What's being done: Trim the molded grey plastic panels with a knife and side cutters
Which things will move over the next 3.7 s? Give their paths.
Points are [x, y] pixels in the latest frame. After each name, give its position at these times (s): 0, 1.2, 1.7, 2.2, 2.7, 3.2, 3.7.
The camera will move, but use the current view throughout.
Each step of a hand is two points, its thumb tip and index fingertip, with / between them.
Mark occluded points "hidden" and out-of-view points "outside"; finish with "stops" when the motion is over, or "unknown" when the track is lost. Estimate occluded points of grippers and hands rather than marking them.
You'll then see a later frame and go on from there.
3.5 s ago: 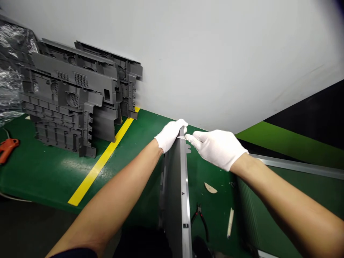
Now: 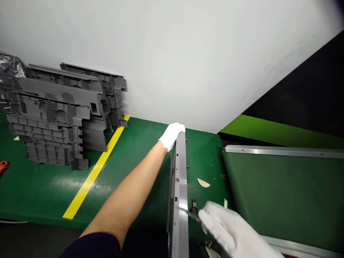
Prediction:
grey molded plastic panel: [178, 193] [191, 197] [190, 198] [189, 191] [187, 186] stops
metal utility knife: [192, 215] hidden [206, 223] [206, 153] [193, 136] [193, 137] [196, 140]
left hand: [184, 128]/[180, 131] [198, 129]/[192, 134] [198, 130]/[192, 133] [198, 122]/[197, 127] [193, 122]/[187, 130] [194, 123]/[189, 130] [196, 123]/[194, 130]

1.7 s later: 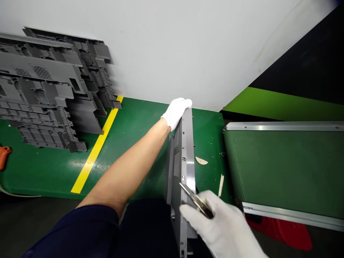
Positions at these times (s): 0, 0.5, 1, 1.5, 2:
grey molded plastic panel: [182, 176] [180, 169] [177, 165] stops
metal utility knife: [195, 199] [199, 129] [186, 111] [186, 113] [188, 115]
left hand: [193, 104]/[185, 108] [192, 93]/[191, 101] [186, 94]/[180, 105] [188, 96]/[182, 105] [189, 96]/[187, 104]
right hand: [185, 214]/[199, 224] [203, 130]/[211, 145] [186, 110]/[198, 120] [187, 113]/[202, 122] [189, 117]/[204, 126]

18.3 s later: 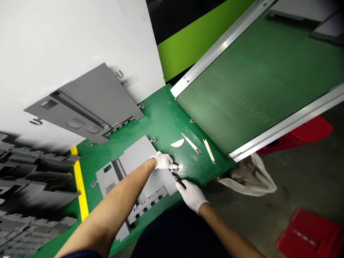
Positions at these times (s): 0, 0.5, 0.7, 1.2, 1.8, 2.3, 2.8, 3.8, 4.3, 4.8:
grey molded plastic panel: [136, 183] [136, 183] [136, 183] [136, 183] [136, 183] [136, 183] [136, 183] [136, 183] [136, 183] [138, 191]
red and black side cutters: [180, 182] [180, 180] [180, 180] [180, 179] [179, 178] [177, 176] [177, 175] [171, 178] [201, 190] [184, 172]
left hand: [179, 167]/[168, 169] [180, 168]/[169, 169] [179, 169]/[169, 169] [179, 168]/[169, 169] [179, 168]/[169, 169] [178, 167]/[170, 169] [178, 168]/[174, 169] [178, 155]/[173, 157] [215, 160]/[212, 158] [139, 148]/[138, 154]
right hand: [178, 182]/[180, 186] [178, 182]/[181, 185] [178, 182]/[182, 186] [177, 180]/[180, 184] [177, 180]/[181, 185] [175, 176]/[181, 183] [175, 176]/[182, 183] [171, 179]/[180, 186] [198, 191]/[197, 201] [181, 175]/[182, 184]

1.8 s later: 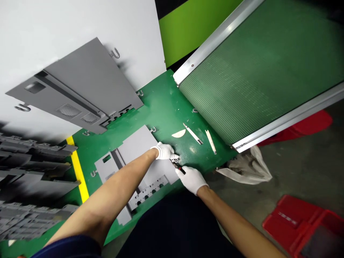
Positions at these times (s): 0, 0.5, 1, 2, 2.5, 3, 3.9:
grey molded plastic panel: [137, 172] [137, 172] [137, 172] [137, 172] [137, 172] [138, 177] [125, 178]
red and black side cutters: [180, 168] [178, 166] [177, 165] [172, 168] [201, 179] [185, 162] [160, 151]
left hand: [179, 158]/[169, 159] [178, 157]/[171, 159] [179, 158]/[174, 159] [179, 145]/[174, 147] [217, 150]/[214, 148] [138, 138]/[137, 144] [140, 144]/[138, 148]
right hand: [177, 169]/[182, 174] [175, 166]/[181, 172] [176, 166]/[182, 172] [172, 169]/[180, 175] [198, 180]/[197, 189] [182, 164]/[183, 173] [157, 152]/[163, 159]

